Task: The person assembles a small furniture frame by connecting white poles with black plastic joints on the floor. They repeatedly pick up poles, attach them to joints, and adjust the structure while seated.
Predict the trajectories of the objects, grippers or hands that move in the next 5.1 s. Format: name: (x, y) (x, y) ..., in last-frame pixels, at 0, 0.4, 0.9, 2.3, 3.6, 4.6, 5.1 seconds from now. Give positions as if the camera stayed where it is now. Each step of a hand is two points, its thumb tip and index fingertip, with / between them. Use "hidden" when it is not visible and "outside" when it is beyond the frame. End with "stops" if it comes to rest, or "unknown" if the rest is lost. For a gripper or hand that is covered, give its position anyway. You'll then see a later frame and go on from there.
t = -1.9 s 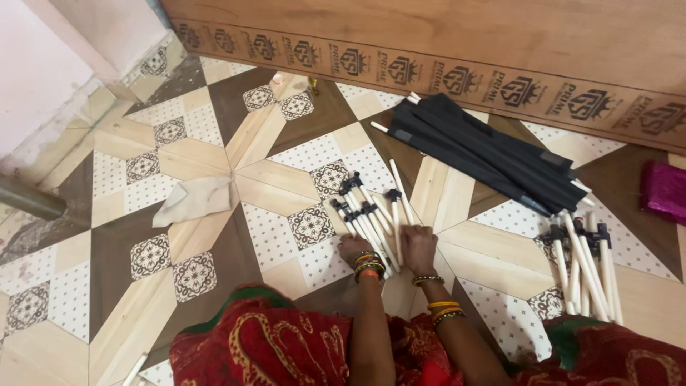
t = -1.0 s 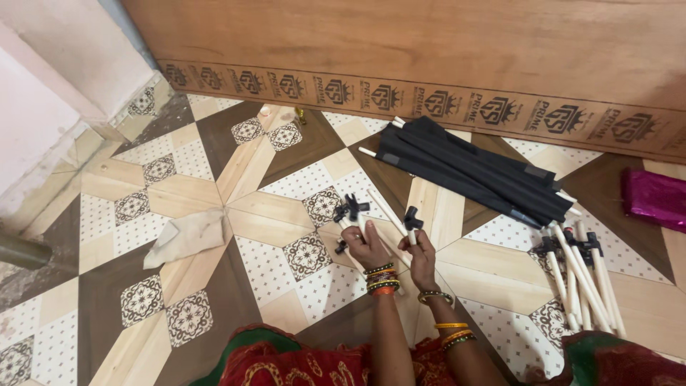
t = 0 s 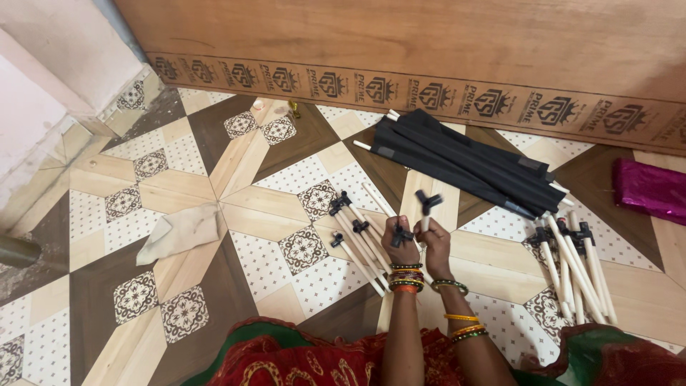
white pole with black joint: (426, 220) (422, 222) (428, 218) (427, 214) (422, 237) (415, 246) (415, 246)
white pole with black joint: (401, 237) (403, 239) (405, 242) (387, 229) (409, 236) (372, 230) (379, 238)
white pole with black joint: (362, 223) (362, 223) (362, 223) (362, 223) (362, 223) (362, 223) (344, 206)
white pole with black joint: (374, 250) (374, 250) (374, 250) (374, 250) (370, 243) (352, 243) (352, 240)
left hand: (403, 217)/(405, 223) (409, 230)/(409, 224) (412, 238)/(405, 231) (398, 236)/(398, 234) (382, 253)/(379, 252) (365, 253)/(358, 257) (353, 215)/(347, 208)
right hand: (424, 233)/(416, 231) (413, 236)/(401, 224) (411, 231)/(404, 226) (412, 228)/(405, 223) (420, 254)/(423, 250) (378, 244)/(381, 236) (380, 254)/(385, 251)

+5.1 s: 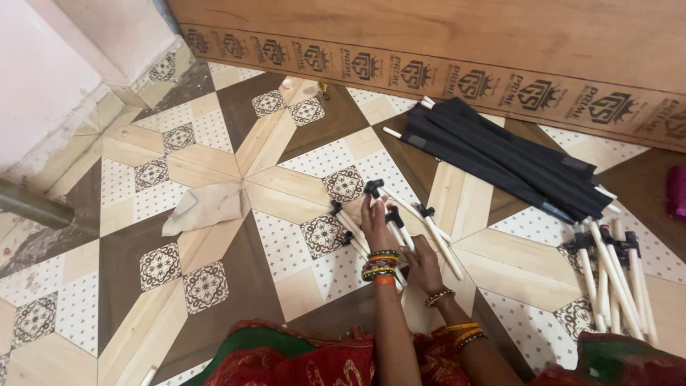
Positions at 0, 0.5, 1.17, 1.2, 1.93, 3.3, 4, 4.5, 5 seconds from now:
white pole with black joint: (439, 239) (439, 239) (439, 239) (439, 239) (435, 233) (473, 198) (466, 182) (463, 198) (444, 211)
white pole with black joint: (403, 233) (423, 226) (422, 225) (422, 225) (396, 218) (417, 220) (428, 223) (405, 216) (345, 212)
white pole with black joint: (378, 199) (399, 221) (393, 235) (393, 235) (385, 231) (405, 232) (417, 231) (394, 228) (338, 228)
left hand: (379, 206)/(373, 199) (408, 222)/(405, 215) (419, 227)/(410, 210) (419, 227)/(411, 211) (412, 223)/(401, 223) (425, 224)/(418, 218) (432, 223)/(429, 216) (413, 218)/(404, 217) (353, 211)/(344, 212)
right hand: (404, 249)/(409, 246) (413, 234)/(412, 230) (412, 237)/(411, 228) (411, 238)/(410, 228) (431, 255)/(432, 251) (458, 216)/(467, 214) (444, 199)/(449, 185) (458, 227)/(462, 217) (421, 240)/(423, 234)

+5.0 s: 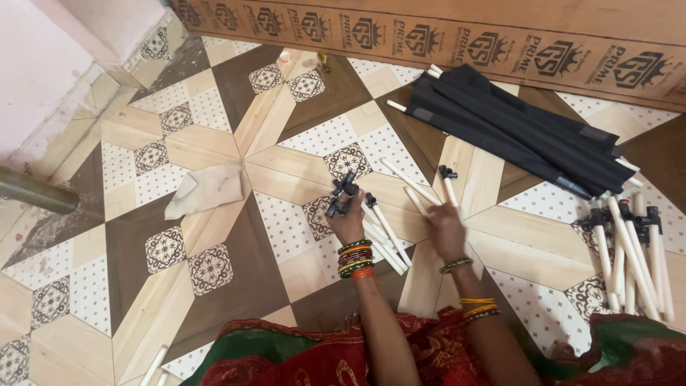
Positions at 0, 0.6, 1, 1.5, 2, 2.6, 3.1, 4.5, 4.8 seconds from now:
white pole with black joint: (346, 191) (397, 190) (412, 193) (419, 196) (431, 206) (419, 204) (414, 204) (388, 190) (344, 187)
white pole with black joint: (338, 208) (383, 203) (395, 205) (401, 209) (414, 209) (404, 208) (396, 209) (372, 204) (333, 206)
white pole with black joint: (387, 228) (441, 192) (477, 196) (473, 194) (486, 196) (423, 183) (415, 205) (359, 167) (307, 166)
plain white pole: (419, 207) (419, 207) (419, 207) (419, 207) (419, 207) (419, 207) (419, 207) (422, 226) (427, 228)
left hand: (355, 189)/(345, 191) (405, 193)/(392, 190) (419, 199)/(409, 194) (425, 201)/(414, 196) (434, 204)/(426, 201) (422, 202)/(418, 195) (418, 203)/(413, 197) (395, 189)/(394, 180) (350, 189)/(344, 173)
right hand: (426, 218)/(429, 211) (438, 203)/(442, 198) (456, 190)/(457, 176) (453, 189)/(455, 181) (450, 179)/(450, 168) (424, 182)/(430, 173) (415, 185)/(418, 175) (434, 206)/(426, 211) (385, 249)/(390, 241)

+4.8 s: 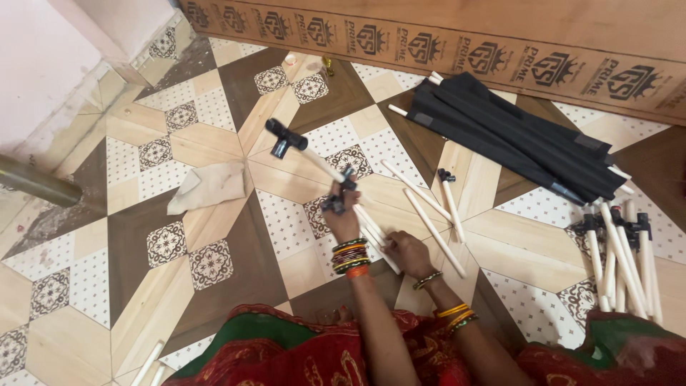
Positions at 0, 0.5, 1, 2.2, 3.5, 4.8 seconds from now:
white pole with black joint: (346, 187) (320, 200) (309, 200) (366, 186) (314, 199) (380, 194)
white pole with black joint: (334, 205) (313, 218) (305, 218) (359, 205) (311, 218) (376, 207)
white pole with black joint: (316, 161) (292, 177) (276, 174) (337, 166) (270, 178) (363, 179)
white pole with black joint: (370, 227) (359, 218) (363, 212) (450, 196) (373, 178) (421, 146)
left hand: (352, 189)/(346, 173) (327, 203)/(323, 193) (317, 203)/(308, 194) (371, 188)/(362, 175) (321, 201)/(313, 199) (385, 195)/(374, 186)
right hand: (384, 249)/(389, 241) (386, 244)/(389, 241) (394, 243)/(401, 239) (433, 206)/(442, 200) (385, 211)/(391, 206) (421, 188)/(419, 171)

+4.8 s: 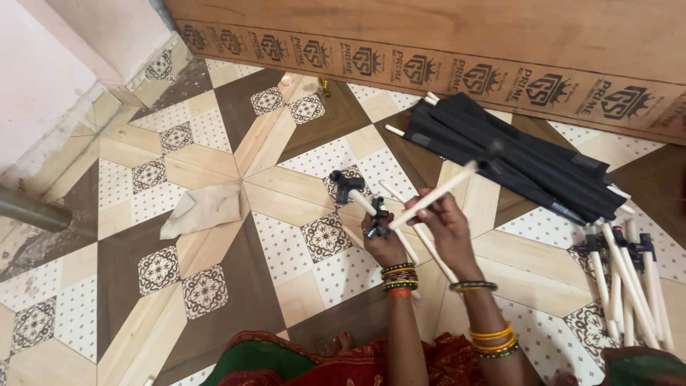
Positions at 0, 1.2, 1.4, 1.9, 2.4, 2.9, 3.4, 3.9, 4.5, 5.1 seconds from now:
white pole with black joint: (379, 216) hidden hidden hidden hidden hidden (416, 241) (417, 251) (424, 225) (416, 243)
white pole with black joint: (376, 229) (399, 225) (399, 224) (395, 228) (397, 224) (401, 222) hidden hidden hidden (397, 236)
white pole with black joint: (362, 200) (414, 188) (408, 188) (413, 175) (414, 169) (425, 183) (435, 187) (428, 191) (437, 181) (429, 189)
white pole with black joint: (434, 195) (409, 194) (405, 194) (400, 187) (399, 179) (409, 182) (420, 184) (412, 189) (405, 196) (374, 205)
left hand: (384, 217)/(374, 207) (405, 210)/(397, 200) (391, 202)/(409, 200) (406, 210)/(402, 204) (404, 207)/(403, 199) (394, 205)/(405, 193) (388, 201)/(371, 174) (427, 189)/(422, 179) (417, 191)/(413, 176) (383, 188)/(391, 185)
right hand: (422, 211)/(419, 194) (407, 205)/(405, 192) (403, 207)/(404, 194) (396, 208)/(403, 196) (395, 207)/(402, 196) (398, 203)/(412, 176) (409, 204)/(411, 194) (414, 215)/(409, 189) (431, 200)/(421, 189) (424, 207)/(417, 202)

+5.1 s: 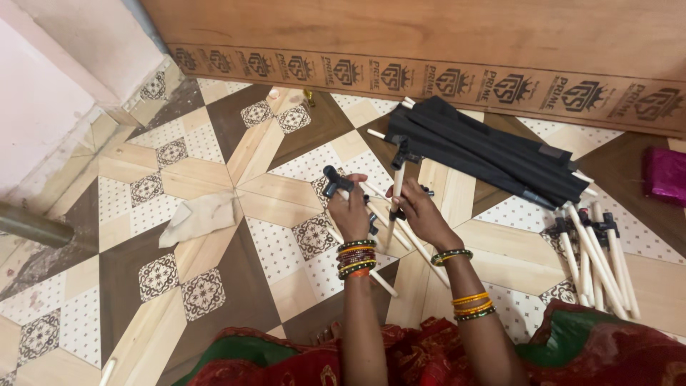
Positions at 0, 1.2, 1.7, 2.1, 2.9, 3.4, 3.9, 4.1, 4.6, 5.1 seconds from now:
white pole with black joint: (390, 232) (393, 228) hidden hidden hidden hidden (400, 220) (395, 219) stops
white pole with black joint: (372, 226) hidden hidden (379, 231) (381, 236) (382, 239) (383, 239) (382, 236) (382, 232) (381, 229)
white pole with black joint: (399, 180) (410, 208) (396, 215) (408, 211) (394, 214) (410, 198) (391, 194) (384, 187) (390, 179) (392, 185)
white pole with black joint: (349, 198) (365, 197) (358, 192) (371, 198) (357, 186) (368, 202) (369, 200) (366, 199) (376, 193) (357, 201)
left hand: (357, 182)/(364, 179) (380, 174)/(386, 195) (360, 172)/(363, 172) (374, 184)/(362, 151) (364, 162)/(358, 152) (396, 209)/(392, 182) (394, 192)/(397, 190) (394, 186)/(392, 184) (400, 179)/(395, 180) (383, 188)/(384, 174)
right hand: (395, 197)/(389, 194) (383, 233)/(382, 223) (394, 229)/(391, 214) (384, 229)/(386, 221) (375, 226)/(385, 218) (385, 210)/(393, 200) (403, 222)/(391, 204) (395, 222)/(388, 204) (392, 218)/(394, 197) (391, 218)/(387, 198)

